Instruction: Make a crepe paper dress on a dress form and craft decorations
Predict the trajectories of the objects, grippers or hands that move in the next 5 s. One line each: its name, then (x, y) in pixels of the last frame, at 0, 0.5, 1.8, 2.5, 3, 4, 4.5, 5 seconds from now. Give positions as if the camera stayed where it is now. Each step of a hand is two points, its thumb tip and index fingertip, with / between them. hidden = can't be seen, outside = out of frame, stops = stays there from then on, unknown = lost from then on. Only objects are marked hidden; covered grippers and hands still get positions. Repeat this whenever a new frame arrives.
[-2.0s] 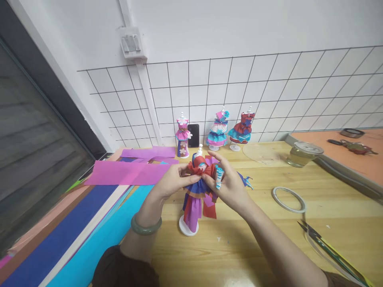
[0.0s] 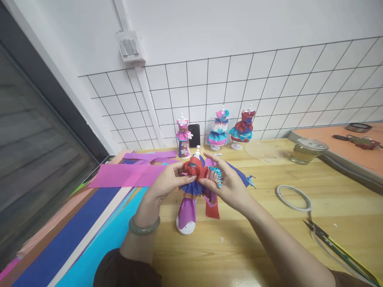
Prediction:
left hand: (198, 178)/(200, 169) (198, 180)/(200, 169) (196, 178)/(198, 166) (199, 177)/(199, 159) (198, 179)/(200, 167) (200, 182)/(202, 172) stops

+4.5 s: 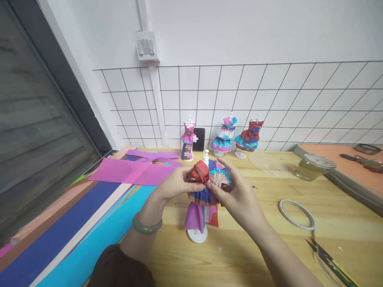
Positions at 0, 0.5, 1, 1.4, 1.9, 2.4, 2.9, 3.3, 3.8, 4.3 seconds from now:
left hand: (207, 188)/(209, 177) (206, 187)/(208, 179) (207, 187)/(207, 171) (206, 182)/(206, 173) (207, 182)/(208, 176) (204, 180)/(205, 174) (203, 179)/(203, 175) (203, 181)/(204, 174) stops

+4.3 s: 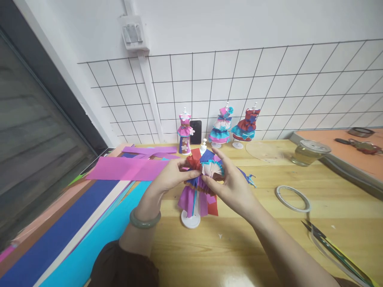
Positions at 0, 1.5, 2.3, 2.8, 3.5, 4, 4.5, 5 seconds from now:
left hand: (201, 173)/(202, 168) (203, 176)/(202, 167) (203, 173)/(203, 167) (200, 174)/(200, 168) (200, 173)/(202, 169) (203, 171)/(195, 161) (201, 169)/(188, 169) (201, 169)/(190, 169)
right hand: (206, 177)/(213, 147) (208, 174)/(212, 145) (210, 174)/(213, 146) (209, 175)/(214, 147) (209, 173)/(210, 147) (208, 171)/(211, 146) (209, 169)/(214, 145) (206, 168)/(211, 147)

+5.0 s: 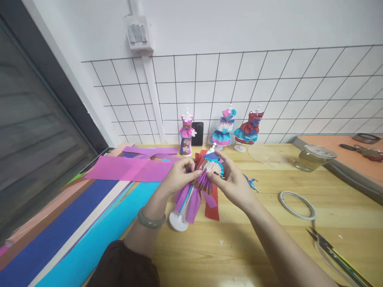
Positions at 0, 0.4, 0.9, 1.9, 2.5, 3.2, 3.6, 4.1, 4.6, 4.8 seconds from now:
left hand: (203, 171)/(192, 171) (204, 175)/(206, 172) (203, 173)/(204, 173) stops
right hand: (208, 171)/(214, 149) (209, 170)/(222, 146) (207, 170)/(221, 146) (206, 171)/(218, 146) (205, 171)/(216, 147) (208, 173)/(214, 151) stops

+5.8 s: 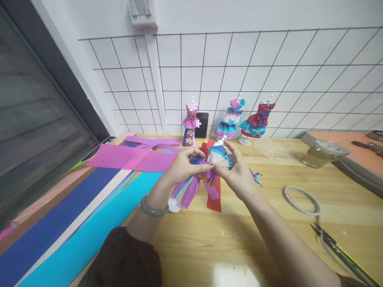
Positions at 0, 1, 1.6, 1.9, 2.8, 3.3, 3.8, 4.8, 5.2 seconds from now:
small dress form with multicolored crepe paper dress: (201, 171) (211, 169) (210, 170) (211, 169) (209, 166) (209, 166) (208, 166) stops
left hand: (211, 167)/(206, 158) (215, 168)/(212, 159) (215, 169)/(211, 161) (215, 168)/(213, 159) (212, 167)/(210, 154) (211, 168)/(207, 156) (212, 166)/(208, 150) (205, 163)/(202, 149) (208, 166)/(205, 149)
right hand: (213, 164)/(223, 141) (219, 164)/(236, 133) (219, 167)/(235, 133) (220, 166)/(237, 132) (219, 167)/(234, 134) stops

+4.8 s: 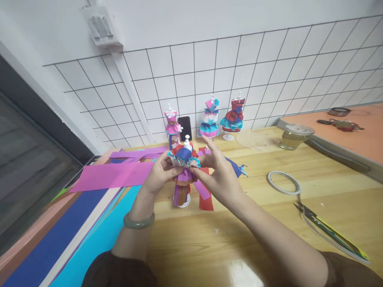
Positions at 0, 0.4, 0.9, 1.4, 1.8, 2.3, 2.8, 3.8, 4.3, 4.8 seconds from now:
right hand: (195, 168)/(203, 135) (194, 167)/(202, 136) (194, 168)/(202, 137) (196, 168)/(202, 137) (196, 168)/(202, 138) (194, 169)/(202, 137) (194, 168)/(202, 137) (195, 168)/(201, 138) (192, 170)/(199, 139) (190, 170)/(189, 170)

